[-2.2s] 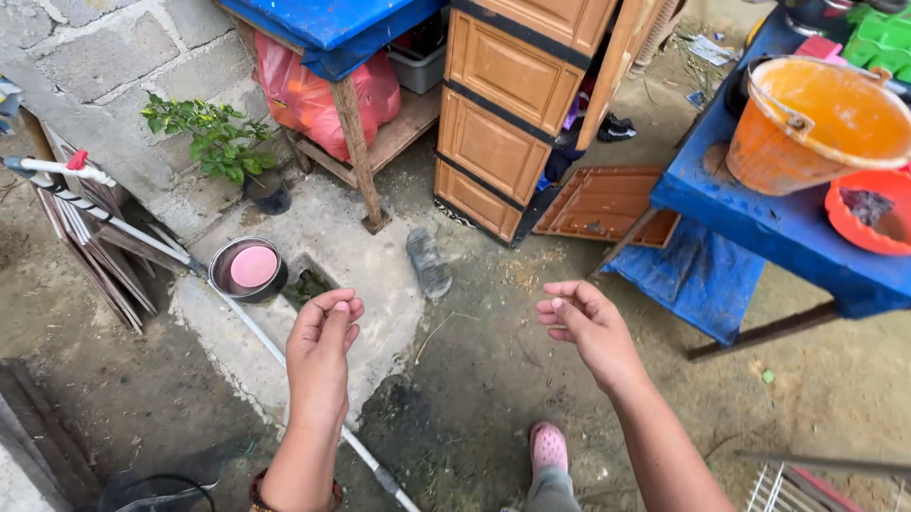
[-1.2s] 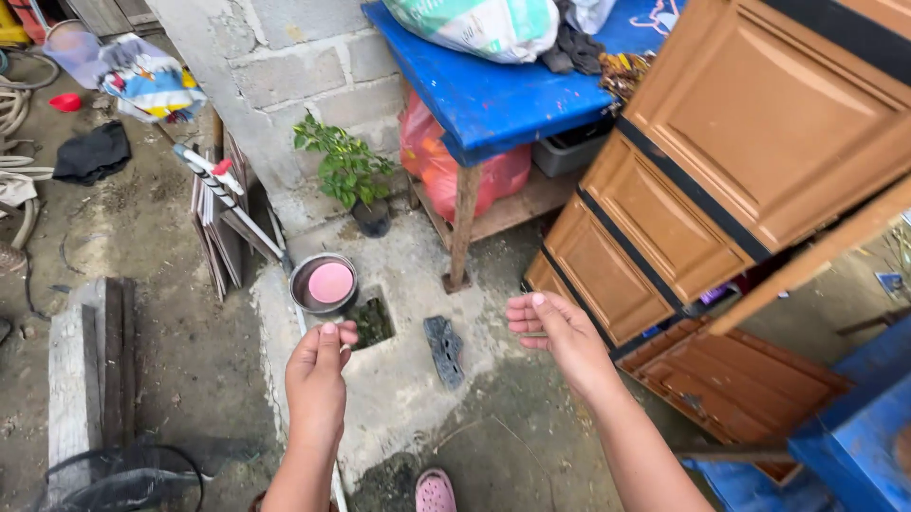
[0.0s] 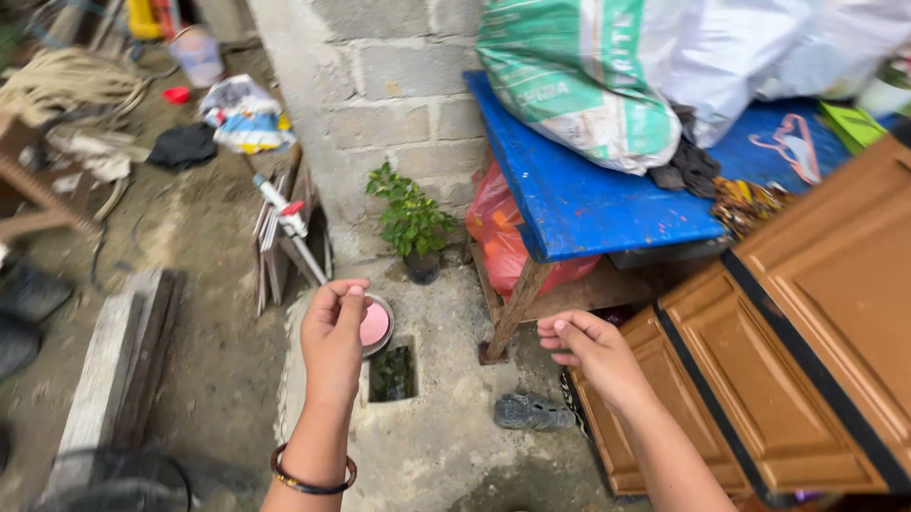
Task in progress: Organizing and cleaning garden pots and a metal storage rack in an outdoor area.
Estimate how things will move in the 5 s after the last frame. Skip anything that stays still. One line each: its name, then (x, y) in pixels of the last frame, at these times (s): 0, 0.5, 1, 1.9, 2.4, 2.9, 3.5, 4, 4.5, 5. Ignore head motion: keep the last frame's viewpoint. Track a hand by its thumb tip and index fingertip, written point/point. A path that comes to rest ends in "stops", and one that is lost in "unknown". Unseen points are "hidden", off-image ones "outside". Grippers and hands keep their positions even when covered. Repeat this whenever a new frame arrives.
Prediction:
left hand: (355, 293)/(362, 290) (397, 459)/(393, 447) outside unknown
right hand: (558, 327)/(542, 329) (541, 319)/(528, 332) outside outside outside outside outside outside unknown

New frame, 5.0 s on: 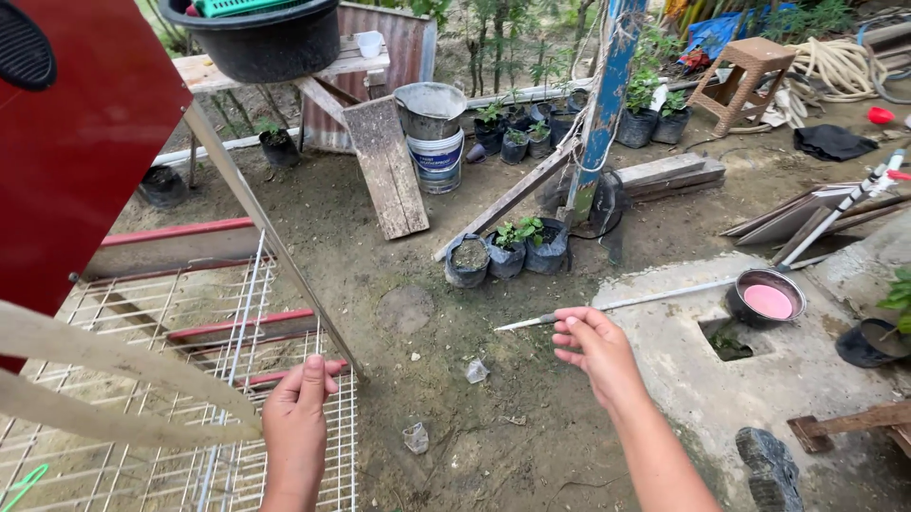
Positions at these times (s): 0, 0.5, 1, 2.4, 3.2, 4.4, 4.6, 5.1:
black grow bag of pale soil with tiny sprouts: (467, 260) (467, 260) (467, 260) (467, 260) (467, 260) (484, 241) (484, 241) (476, 249)
left hand: (312, 362)/(335, 386) (346, 336)/(331, 315) (430, 230)/(439, 233) (440, 159)/(441, 161) (469, 212)/(464, 212) (467, 251)/(464, 259) (468, 250)/(464, 257) (456, 260)/(454, 266)
right hand: (569, 321)/(557, 318) (584, 318)/(568, 319) (614, 232)/(607, 229) (527, 161)/(524, 162) (497, 211)/(501, 210) (489, 221)/(491, 215) (490, 220)/(492, 220) (487, 226)/(487, 226)

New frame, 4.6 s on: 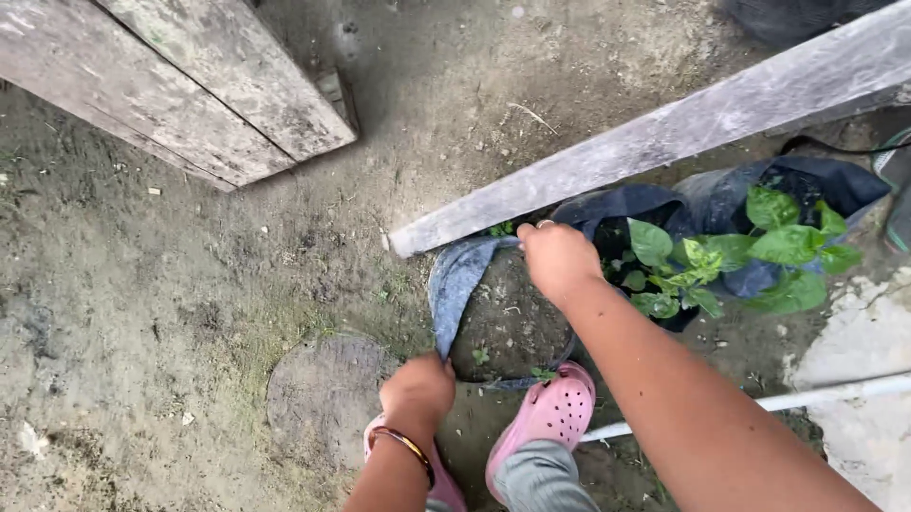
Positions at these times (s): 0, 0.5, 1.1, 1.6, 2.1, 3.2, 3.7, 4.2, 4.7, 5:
black grow bag of pale soil with tiny sprouts: (501, 316) (475, 353) (453, 353) (430, 314) (426, 340) (394, 160) (419, 189) stops
black grow bag with a short leafy seedling: (633, 256) (633, 256) (633, 256) (633, 256) (633, 256) (633, 256) (633, 256) (606, 337) (584, 342) (565, 402)
left hand: (448, 363)/(438, 371) (410, 409)/(406, 413) (372, 333)/(370, 328) (379, 340)/(344, 346) (343, 376)/(339, 387) (310, 164)/(313, 169) (470, 268)/(456, 262) (572, 307)/(561, 277) (552, 312)/(544, 312) (488, 383)/(473, 385)
right hand: (525, 255)/(531, 247) (522, 318)/(520, 316) (524, 324)/(529, 327) (474, 273)/(488, 262) (477, 310)/(493, 310) (467, 153)/(484, 160) (544, 283)/(544, 280) (641, 398)/(662, 414) (642, 405)/(641, 405) (685, 423)/(685, 429)

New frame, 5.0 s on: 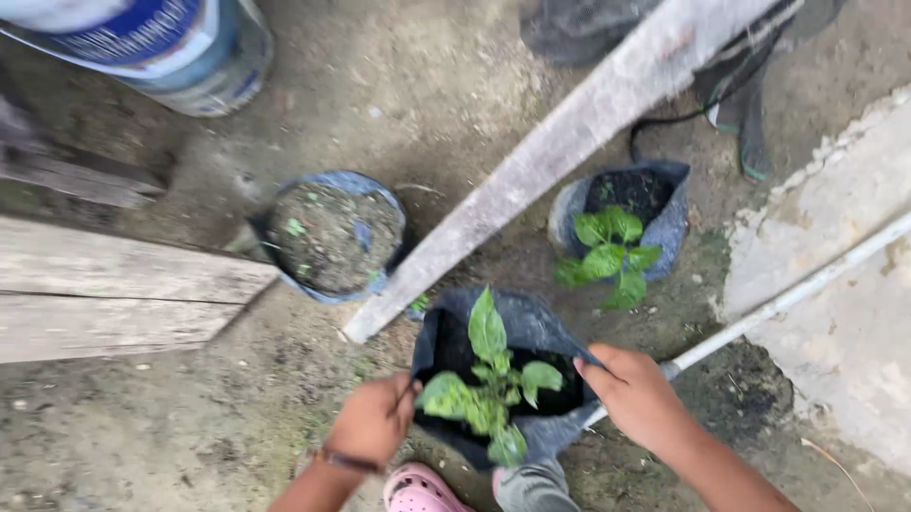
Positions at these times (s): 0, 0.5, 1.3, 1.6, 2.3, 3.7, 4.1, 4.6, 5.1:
black grow bag with a short leafy seedling: (498, 377) (392, 194) (439, 144) (456, 180) stops
black grow bag with a taller broad-leaved seedling: (626, 216) (626, 216) (626, 216) (626, 216) (626, 216) (658, 277) (596, 377) (476, 45) (523, 36)
left hand: (415, 386)/(408, 392) (247, 216)/(266, 222) (371, 158)/(372, 165) (428, 175)/(426, 182) (635, 241)/(613, 243) (587, 285)/(568, 293) (445, 370)/(434, 376) outside/(334, 35) (444, 16)/(436, 45)
right hand: (580, 363)/(586, 367) (530, 195)/(543, 209) (501, 127)/(504, 133) (498, 131)/(500, 129) (714, 260)/(754, 272) (717, 304)/(722, 308) (690, 368)/(704, 392) outside/(606, 32) outside/(600, 10)

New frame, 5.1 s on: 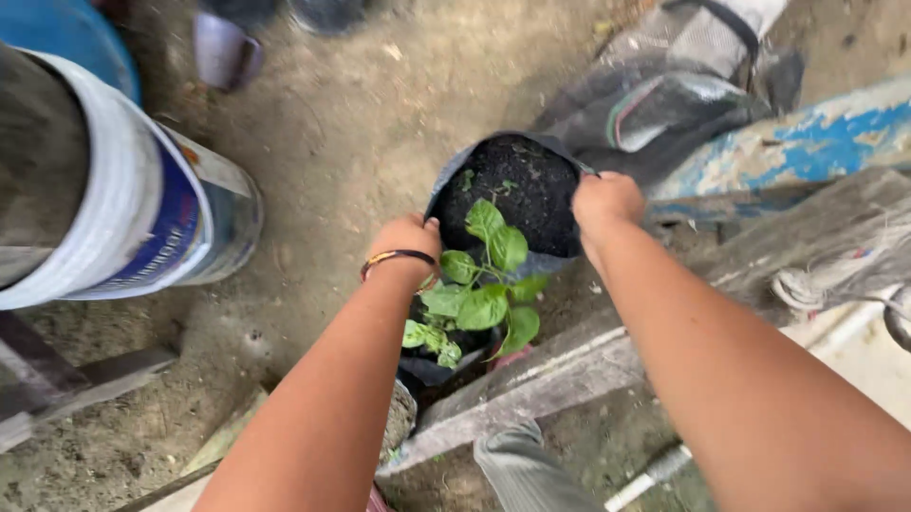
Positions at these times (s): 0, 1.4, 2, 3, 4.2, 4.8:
black grow bag with a taller broad-leaved seedling: (508, 203) (591, 333) stops

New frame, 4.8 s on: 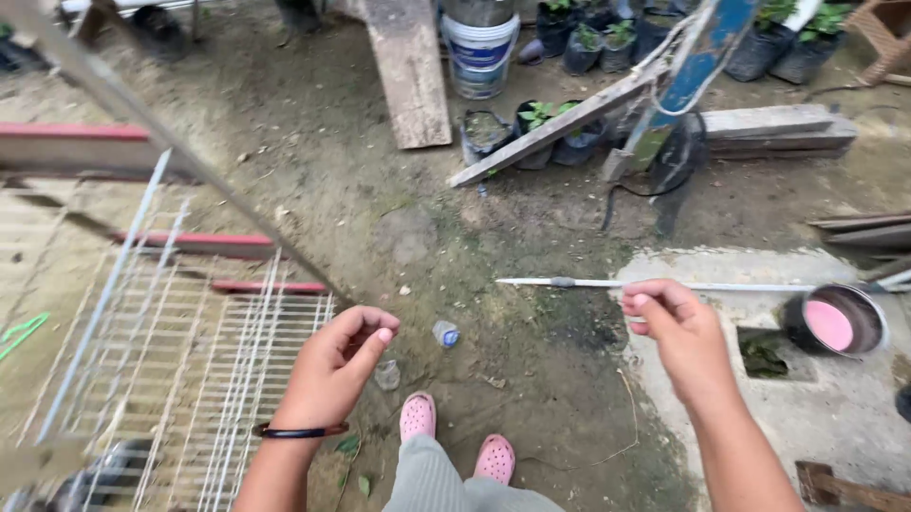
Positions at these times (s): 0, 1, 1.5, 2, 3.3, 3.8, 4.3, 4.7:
left hand: (384, 335)/(389, 326) outside outside outside outside unknown
right hand: (636, 302)/(622, 295) outside/(448, 501) outside outside outside outside unknown

